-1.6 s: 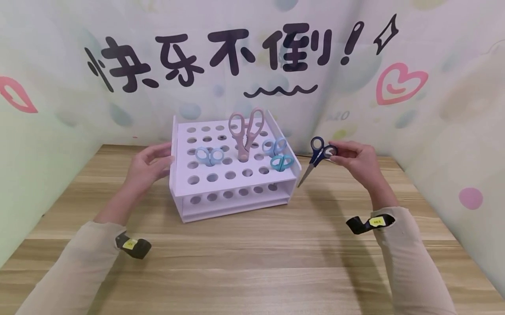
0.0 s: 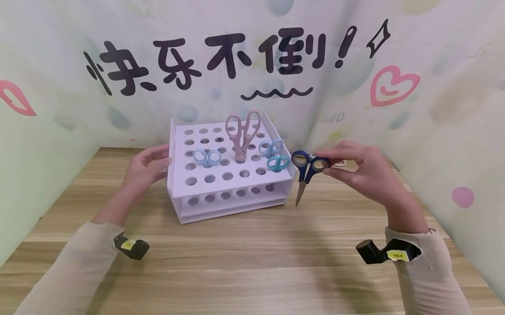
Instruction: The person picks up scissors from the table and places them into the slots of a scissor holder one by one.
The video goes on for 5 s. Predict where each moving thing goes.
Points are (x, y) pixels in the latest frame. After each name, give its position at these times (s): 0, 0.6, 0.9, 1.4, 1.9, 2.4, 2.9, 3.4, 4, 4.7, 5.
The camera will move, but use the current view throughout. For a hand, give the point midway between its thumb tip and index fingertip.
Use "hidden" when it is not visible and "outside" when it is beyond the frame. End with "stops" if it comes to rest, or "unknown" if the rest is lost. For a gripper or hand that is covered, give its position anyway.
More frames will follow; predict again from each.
dark blue scissors: (305, 175) (279, 183) (259, 187) (242, 184) (240, 166) (244, 152) (247, 146) (248, 144) (253, 150) (255, 156) (255, 157)
right hand: (318, 165) (290, 174) (272, 175) (254, 171) (253, 153) (257, 137) (262, 130) (264, 131) (266, 136) (268, 144) (268, 146)

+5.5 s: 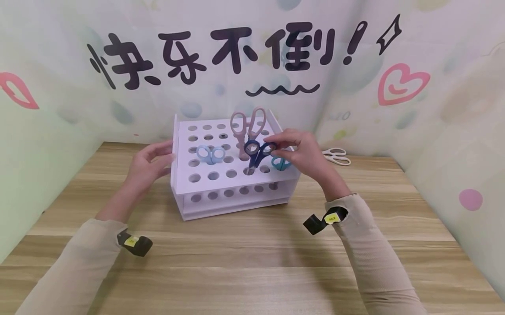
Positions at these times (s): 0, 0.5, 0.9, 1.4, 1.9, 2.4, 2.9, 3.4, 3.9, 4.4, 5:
right hand: (267, 148) (263, 150) (260, 148) (257, 147) (257, 149) (259, 150) (257, 149) (260, 145) (282, 140) (306, 141) (326, 147)

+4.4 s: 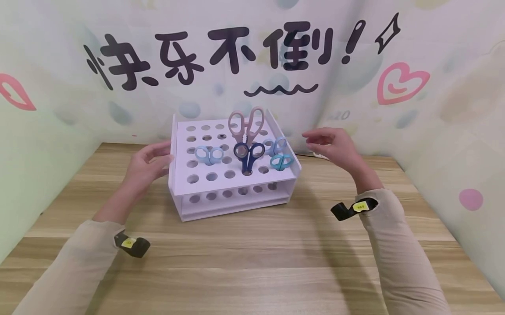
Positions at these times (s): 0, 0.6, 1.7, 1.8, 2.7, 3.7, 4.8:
large white scissors: (319, 155) (319, 155) (319, 155) (319, 155) (319, 155) (323, 155) (331, 151)
right hand: (304, 141) (325, 147) (346, 167) (346, 168) (341, 162) (338, 164) (352, 157)

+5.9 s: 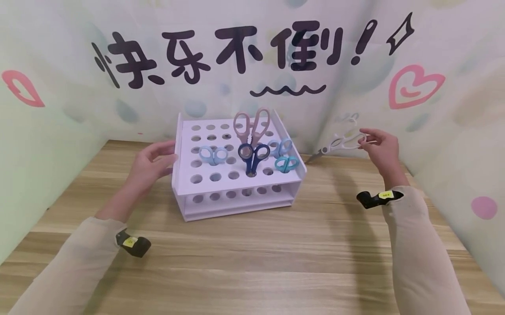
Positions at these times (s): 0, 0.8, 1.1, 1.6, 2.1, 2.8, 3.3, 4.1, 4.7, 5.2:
large white scissors: (335, 144) (333, 149) (328, 151) (311, 158) (275, 160) (232, 150) (215, 140) (213, 160) stops
right hand: (359, 136) (355, 126) (352, 124) (330, 128) (292, 125) (244, 110) (232, 100) (225, 134) (225, 138) (226, 138)

